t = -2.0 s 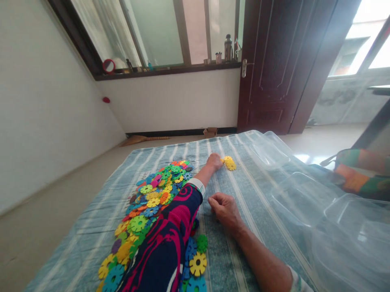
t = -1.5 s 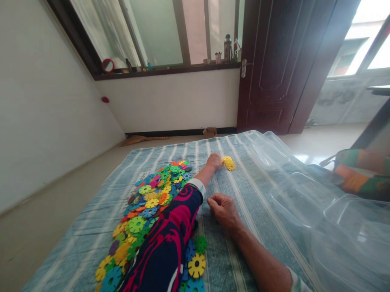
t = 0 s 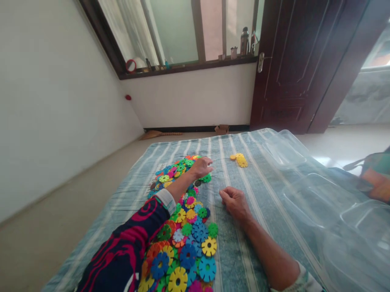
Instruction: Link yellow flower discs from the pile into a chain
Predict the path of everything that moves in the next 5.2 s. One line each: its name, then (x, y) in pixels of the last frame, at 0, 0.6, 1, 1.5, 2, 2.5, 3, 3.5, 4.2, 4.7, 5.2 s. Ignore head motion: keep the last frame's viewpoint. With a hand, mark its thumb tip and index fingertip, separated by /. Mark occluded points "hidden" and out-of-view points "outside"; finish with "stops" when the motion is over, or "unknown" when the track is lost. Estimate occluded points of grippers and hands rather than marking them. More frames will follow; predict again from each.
left hand: (210, 169)/(210, 170) (188, 204)/(183, 208) (191, 219)/(184, 218) (194, 204)/(195, 208) (195, 203)/(200, 206) (193, 205)/(195, 207) (195, 207)/(196, 209) (197, 201)/(198, 203) (197, 206)/(197, 208) (195, 208)/(198, 210) (196, 211)/(197, 212)

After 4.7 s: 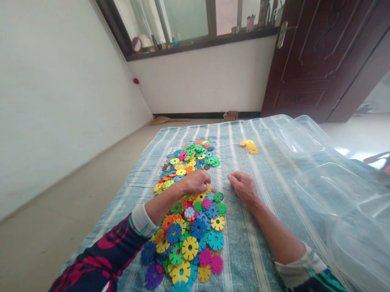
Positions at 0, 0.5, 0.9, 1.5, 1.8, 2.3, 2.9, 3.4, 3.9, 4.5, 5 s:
small yellow flower disc: hidden (207, 189) (212, 178) (234, 151) (242, 143) stops
left hand: (203, 188)/(206, 190) (204, 190)/(204, 192) (211, 181)/(210, 181) (230, 154)/(234, 151) (238, 144)/(240, 143) (238, 143)/(242, 142) (237, 144)/(239, 142) (238, 145)/(240, 143) (239, 145)/(239, 142) (242, 145)/(240, 140) (243, 145)/(241, 141)

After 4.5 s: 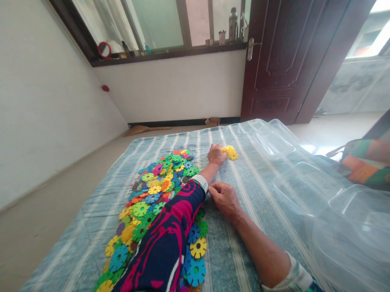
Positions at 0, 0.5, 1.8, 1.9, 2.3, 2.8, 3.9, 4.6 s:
left hand: (223, 153)/(222, 148) (224, 153)/(223, 149) (198, 164)/(199, 164) (190, 176)/(190, 178) outside outside outside outside
right hand: (209, 188)/(209, 195) (209, 187)/(209, 195) (213, 188)/(215, 196) (213, 189)/(215, 197) (208, 202)/(209, 205) (195, 217)/(201, 217) (187, 232)/(187, 230) (191, 228)/(190, 226)

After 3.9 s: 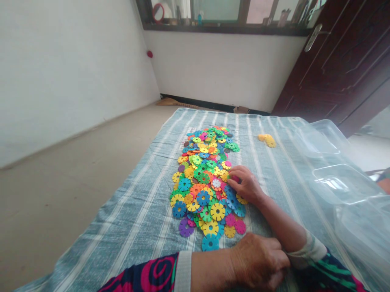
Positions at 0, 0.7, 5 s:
right hand: (228, 180)/(227, 179) (229, 180)/(228, 179) (234, 159)/(232, 160)

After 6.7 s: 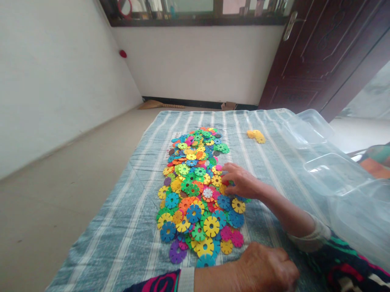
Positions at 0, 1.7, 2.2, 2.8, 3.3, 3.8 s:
small yellow flower disc: (225, 187) (249, 133) (249, 133) (252, 135) stops
right hand: (225, 192)/(227, 190) (252, 135)/(250, 136) (253, 134)/(249, 134) (231, 169)/(230, 170) (227, 191)/(224, 189) (218, 210)/(216, 206)

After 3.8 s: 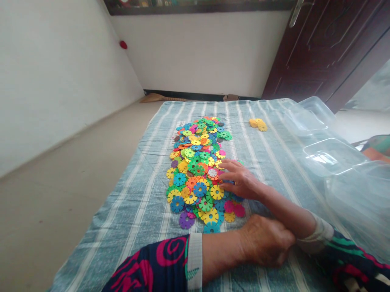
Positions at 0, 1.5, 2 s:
right hand: (220, 187)/(218, 184) (223, 172)/(220, 164) (226, 171)/(219, 170)

